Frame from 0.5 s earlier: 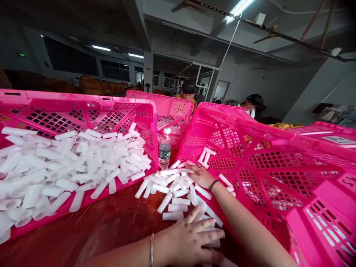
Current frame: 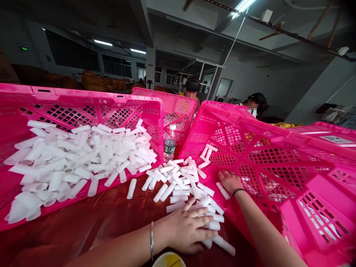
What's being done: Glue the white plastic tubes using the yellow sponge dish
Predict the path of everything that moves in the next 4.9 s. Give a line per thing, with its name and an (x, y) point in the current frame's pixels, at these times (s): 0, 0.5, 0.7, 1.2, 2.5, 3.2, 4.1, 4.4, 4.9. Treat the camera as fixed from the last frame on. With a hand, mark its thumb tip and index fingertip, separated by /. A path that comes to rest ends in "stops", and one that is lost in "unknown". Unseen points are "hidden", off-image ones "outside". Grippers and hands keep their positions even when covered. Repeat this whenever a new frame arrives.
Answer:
bunch of wide white plastic tubes: (83, 162) (79, 163) (80, 161) (72, 178) (81, 182) stops
white dish with yellow sponge: (169, 262) (169, 262) (169, 262) (169, 262) (169, 262) (169, 262) outside outside outside
narrow white plastic tube: hidden hidden hidden hidden hidden (202, 230) outside outside outside
left hand: (208, 252)/(217, 235) (127, 159)/(121, 148) (123, 160)/(116, 149) (121, 182)/(120, 173) outside outside outside outside outside

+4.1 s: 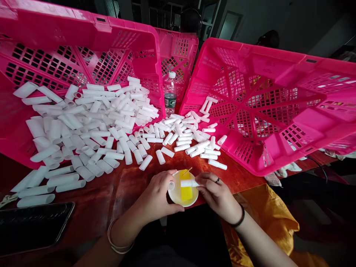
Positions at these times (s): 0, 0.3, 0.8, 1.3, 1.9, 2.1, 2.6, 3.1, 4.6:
wide white plastic tube: (171, 185) (171, 185) (171, 184) (179, 191) (187, 206) (212, 257) (259, 216) hidden hidden
narrow white plastic tube: (190, 183) (190, 185) (189, 184) (194, 192) (198, 205) (221, 252) (262, 214) hidden hidden
wide white plastic tube: (146, 162) (146, 162) (146, 162) (146, 162) (146, 162) (146, 162) (148, 159) (149, 182) (172, 182)
narrow white plastic tube: (217, 165) (217, 165) (217, 165) (217, 165) (217, 165) (217, 165) (217, 165) (202, 186) (191, 190)
left hand: (180, 211)/(175, 186) (180, 210)/(175, 186) (179, 206)/(174, 183) (178, 195)/(180, 185) (188, 217)/(191, 213) outside (155, 162)/(156, 156) (148, 185)/(154, 175) (179, 200)/(176, 182)
right hand: (201, 188)/(194, 184) (200, 188)/(194, 182) (201, 191)/(196, 192) (203, 195)/(199, 192) (205, 206)/(206, 214) (234, 263)/outside (251, 186)/(247, 185) (209, 188)/(206, 184) (203, 196)/(199, 197)

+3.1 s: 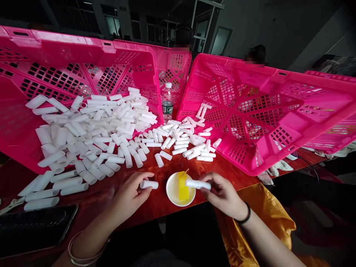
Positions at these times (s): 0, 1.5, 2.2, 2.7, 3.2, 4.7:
wide white plastic tube: (149, 185) (170, 184) (211, 241) hidden hidden hidden
narrow white plastic tube: (197, 185) (188, 189) (224, 238) hidden hidden hidden
wide white plastic tube: (159, 160) (159, 160) (159, 160) (156, 165) (160, 177) (179, 194)
narrow white plastic tube: (205, 159) (205, 159) (205, 159) (205, 163) (185, 190) (190, 192)
left hand: (148, 186)/(154, 176) (177, 199)/(174, 182) (194, 224)/(197, 204) (151, 169)/(154, 167) (155, 179)/(162, 177) (173, 196)/(177, 188)
right hand: (204, 187)/(201, 183) (199, 194)/(195, 195) (229, 231)/(230, 235) (207, 164)/(204, 162) (197, 195)/(188, 189) (191, 191)/(191, 192)

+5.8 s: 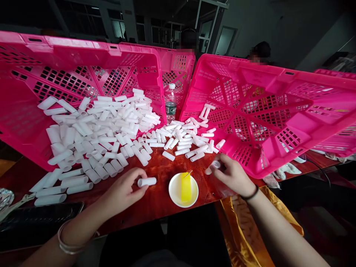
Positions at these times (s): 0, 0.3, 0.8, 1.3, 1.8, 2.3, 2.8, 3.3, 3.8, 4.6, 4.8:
wide white plastic tube: (147, 182) (153, 188) (177, 193) (176, 194) (176, 191) (189, 211) (246, 212) hidden hidden hidden hidden
narrow white plastic tube: (213, 167) (191, 185) (191, 196) (193, 197) (190, 196) (196, 210) (249, 216) hidden hidden hidden hidden
wide white plastic tube: hidden hidden hidden hidden hidden hidden (143, 160) (148, 182) (150, 187) (176, 186) (176, 186)
narrow white plastic tube: hidden hidden hidden hidden hidden hidden hidden (203, 174) (194, 185) (192, 196) (192, 195)
left hand: (145, 184)/(148, 181) (143, 190)/(154, 185) (184, 219)/(179, 193) (182, 213)/(178, 191) (182, 208)/(177, 188) (192, 216)/(191, 216) (141, 164)/(151, 160) (152, 184)/(151, 178) (146, 190)/(153, 185) (183, 211)/(180, 179) (183, 211)/(181, 179)
right hand: (211, 166)/(211, 166) (201, 190)/(196, 188) (203, 201)/(197, 197) (202, 200)/(196, 191) (202, 205)/(196, 207) (198, 203)/(198, 211) (227, 184)/(223, 183) (208, 176)/(199, 168) (200, 189)/(194, 183) (201, 197)/(196, 191) (201, 201)/(196, 195)

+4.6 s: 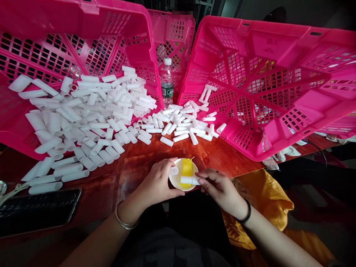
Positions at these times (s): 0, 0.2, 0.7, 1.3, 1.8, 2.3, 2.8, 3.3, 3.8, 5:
wide white plastic tube: (174, 171) (174, 171) (168, 170) (190, 195) (249, 189) hidden hidden hidden hidden hidden
narrow white plastic tube: (190, 180) (191, 179) (192, 178) (197, 191) (267, 190) hidden hidden hidden hidden hidden
wide white plastic tube: hidden hidden hidden hidden hidden (151, 147) (151, 170) (165, 172) (171, 172) (168, 170)
narrow white plastic tube: hidden hidden hidden hidden hidden (194, 134) (192, 166) (189, 172) (189, 180) (190, 176)
left hand: (181, 194)/(179, 164) (182, 193)/(179, 164) (169, 175)/(172, 168) (196, 197)/(193, 209) (171, 174)/(175, 156) (151, 149)/(155, 147) (145, 174)/(154, 167) (174, 189)/(171, 169) (180, 194)/(175, 168) (174, 180)/(171, 168)
right hand: (200, 181)/(195, 175) (200, 184)/(195, 179) (200, 184)/(197, 180) (199, 185)/(204, 197) (258, 189)/(260, 195) (191, 132)/(192, 129) (201, 172)/(194, 165) (198, 177)/(192, 173) (201, 185)/(194, 181) (201, 182)/(198, 181)

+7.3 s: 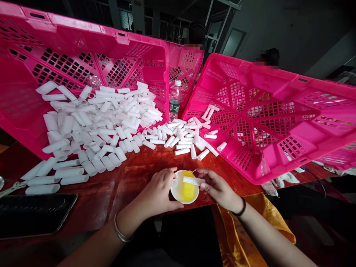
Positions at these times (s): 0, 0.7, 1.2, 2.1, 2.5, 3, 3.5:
wide white plastic tube: (174, 182) (174, 183) (174, 183) (173, 180) (173, 182) (206, 248) hidden
narrow white plastic tube: (193, 181) (193, 183) (195, 190) (192, 192) (196, 189) (212, 241) hidden
left hand: (180, 207)/(179, 177) (180, 204)/(181, 177) (181, 205)/(180, 178) (179, 203)/(180, 174) (171, 186)/(176, 181) (216, 247)/outside (150, 144)/(153, 144)
right hand: (201, 184)/(195, 176) (203, 189)/(196, 178) (202, 194)/(197, 187) (201, 199)/(196, 195) (204, 194)/(202, 187) (211, 226)/(209, 240) (221, 167)/(214, 163)

